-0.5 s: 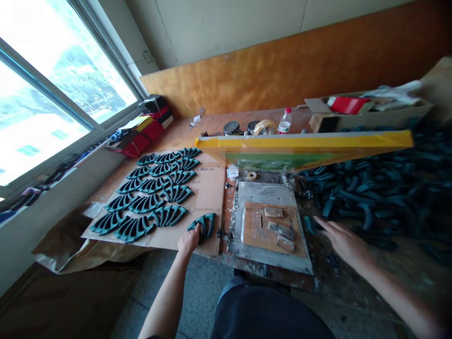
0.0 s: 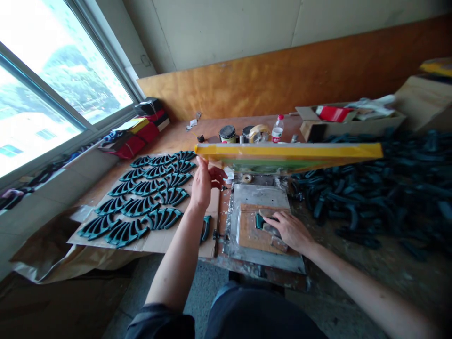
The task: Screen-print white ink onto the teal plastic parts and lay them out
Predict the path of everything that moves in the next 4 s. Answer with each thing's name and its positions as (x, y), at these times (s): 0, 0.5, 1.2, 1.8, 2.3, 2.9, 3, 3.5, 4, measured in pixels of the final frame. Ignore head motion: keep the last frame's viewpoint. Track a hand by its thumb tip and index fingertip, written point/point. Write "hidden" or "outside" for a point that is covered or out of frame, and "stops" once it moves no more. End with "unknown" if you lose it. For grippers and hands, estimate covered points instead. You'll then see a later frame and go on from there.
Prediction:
green mesh printing screen frame: (279, 159) (258, 223) (257, 223) (278, 155) (278, 154) (278, 154) (278, 154) (263, 213) (257, 224)
small ink squeegee: hidden (261, 200) (268, 219) hidden hidden hidden hidden (264, 176) (263, 216)
teal plastic handle: (264, 222) hidden hidden (268, 220) (219, 232) (191, 232) (186, 231) stops
teal plastic handle: hidden hidden hidden hidden hidden (327, 206) (291, 209) hidden hidden
left hand: (196, 161)/(218, 162) (224, 227)/(219, 216) (224, 225)/(219, 216) (203, 159)/(213, 158) (216, 230)/(219, 237) unknown
right hand: (278, 224)/(268, 216) (268, 206)/(263, 206) (268, 223)/(261, 218) (276, 219)/(283, 220) (287, 218)/(287, 219) (321, 208)/(319, 203) (303, 215)/(295, 206) (287, 209)/(283, 206) (270, 216)/(266, 219)

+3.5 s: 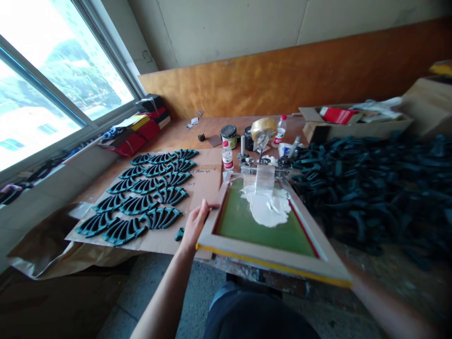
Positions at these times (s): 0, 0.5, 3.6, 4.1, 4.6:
green mesh printing screen frame: (263, 217) (256, 226) (285, 175) stops
small ink squeegee: (265, 178) (263, 218) (271, 154) stops
bunch of teal plastic handles: hidden hidden (197, 174) (207, 155) (208, 155)
left hand: (209, 201)/(219, 204) (222, 229)/(219, 219) (204, 181)/(198, 178) (214, 157)/(210, 156) (211, 158)/(215, 157)
right hand: (288, 212)/(283, 209) (270, 219)/(266, 222) unknown

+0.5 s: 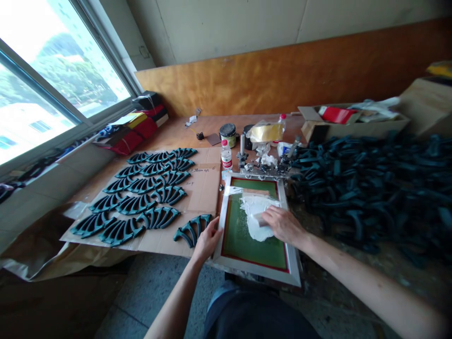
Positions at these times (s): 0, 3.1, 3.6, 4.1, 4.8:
green mesh printing screen frame: (255, 226) (283, 175) (283, 175) (283, 175) (254, 225)
small ink squeegee: (262, 218) (270, 154) stops
bunch of teal plastic handles: hidden (196, 174) (206, 155) stops
left hand: (221, 229)/(218, 219) (203, 181)/(197, 177) (213, 157)/(209, 155) (210, 158)/(214, 157) (223, 219)/(217, 209)

